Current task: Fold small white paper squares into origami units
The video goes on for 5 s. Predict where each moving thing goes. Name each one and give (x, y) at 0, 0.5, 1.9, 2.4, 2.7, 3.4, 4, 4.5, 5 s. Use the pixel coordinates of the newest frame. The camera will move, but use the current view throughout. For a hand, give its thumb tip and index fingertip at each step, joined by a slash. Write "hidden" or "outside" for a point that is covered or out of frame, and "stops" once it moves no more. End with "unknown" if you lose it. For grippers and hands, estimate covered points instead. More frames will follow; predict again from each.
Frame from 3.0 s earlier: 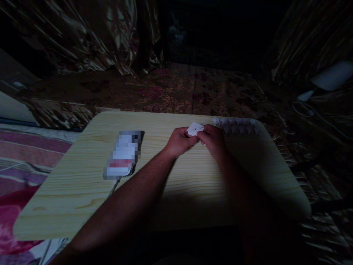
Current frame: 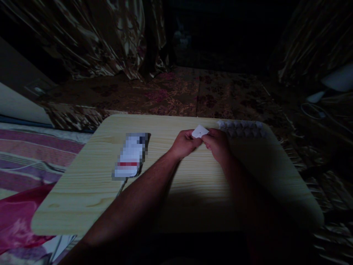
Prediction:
folded white paper square: (200, 132) (200, 131) (198, 137) (198, 138) (197, 140) (198, 142) (200, 139) stops
left hand: (203, 142)/(200, 142) (204, 142)/(200, 142) (198, 130)/(197, 130) (198, 130)/(199, 129) (199, 131)/(197, 131) (201, 135)/(201, 132) (200, 138)/(200, 131) (202, 139)/(199, 133) (204, 140)/(200, 135)
right hand: (202, 137)/(204, 139) (201, 135)/(204, 139) (201, 137)/(203, 137) (202, 135)/(203, 131) (201, 138)/(200, 135) (201, 137)/(202, 138) stops

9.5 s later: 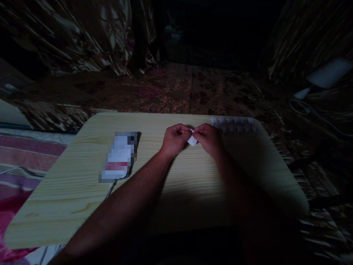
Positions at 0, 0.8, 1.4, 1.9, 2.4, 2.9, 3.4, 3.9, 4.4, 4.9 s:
folded white paper square: (192, 138) (192, 140) (193, 141) (196, 134) (196, 134) (196, 134) (197, 138) (197, 134) (196, 129) (192, 128)
right hand: (193, 134)/(194, 132) (192, 137)/(193, 139) (192, 139)/(194, 141) (195, 134)/(195, 134) (195, 133)/(193, 135) (194, 132)/(194, 135) (195, 134)/(194, 134) (194, 133)/(195, 136) (197, 130)/(197, 133) (199, 125)/(200, 125)

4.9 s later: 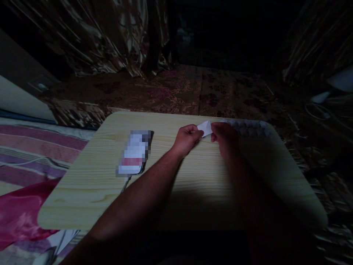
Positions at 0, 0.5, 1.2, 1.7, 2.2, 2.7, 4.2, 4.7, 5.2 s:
right hand: (211, 127)/(212, 127) (208, 130)/(209, 127) (208, 131)/(208, 131) (208, 133)/(208, 133) (207, 135)/(206, 134) (207, 134)/(206, 132) (206, 134)/(208, 135) stops

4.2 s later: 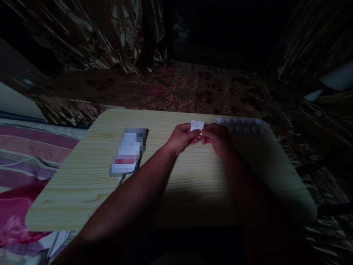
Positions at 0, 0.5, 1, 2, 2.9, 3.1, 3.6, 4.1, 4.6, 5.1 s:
left hand: (203, 132)/(200, 133) (202, 132)/(199, 135) (202, 133)/(199, 135) (202, 136)/(201, 136) (203, 137)/(200, 138) (202, 137)/(199, 138) (203, 138)/(201, 139) stops

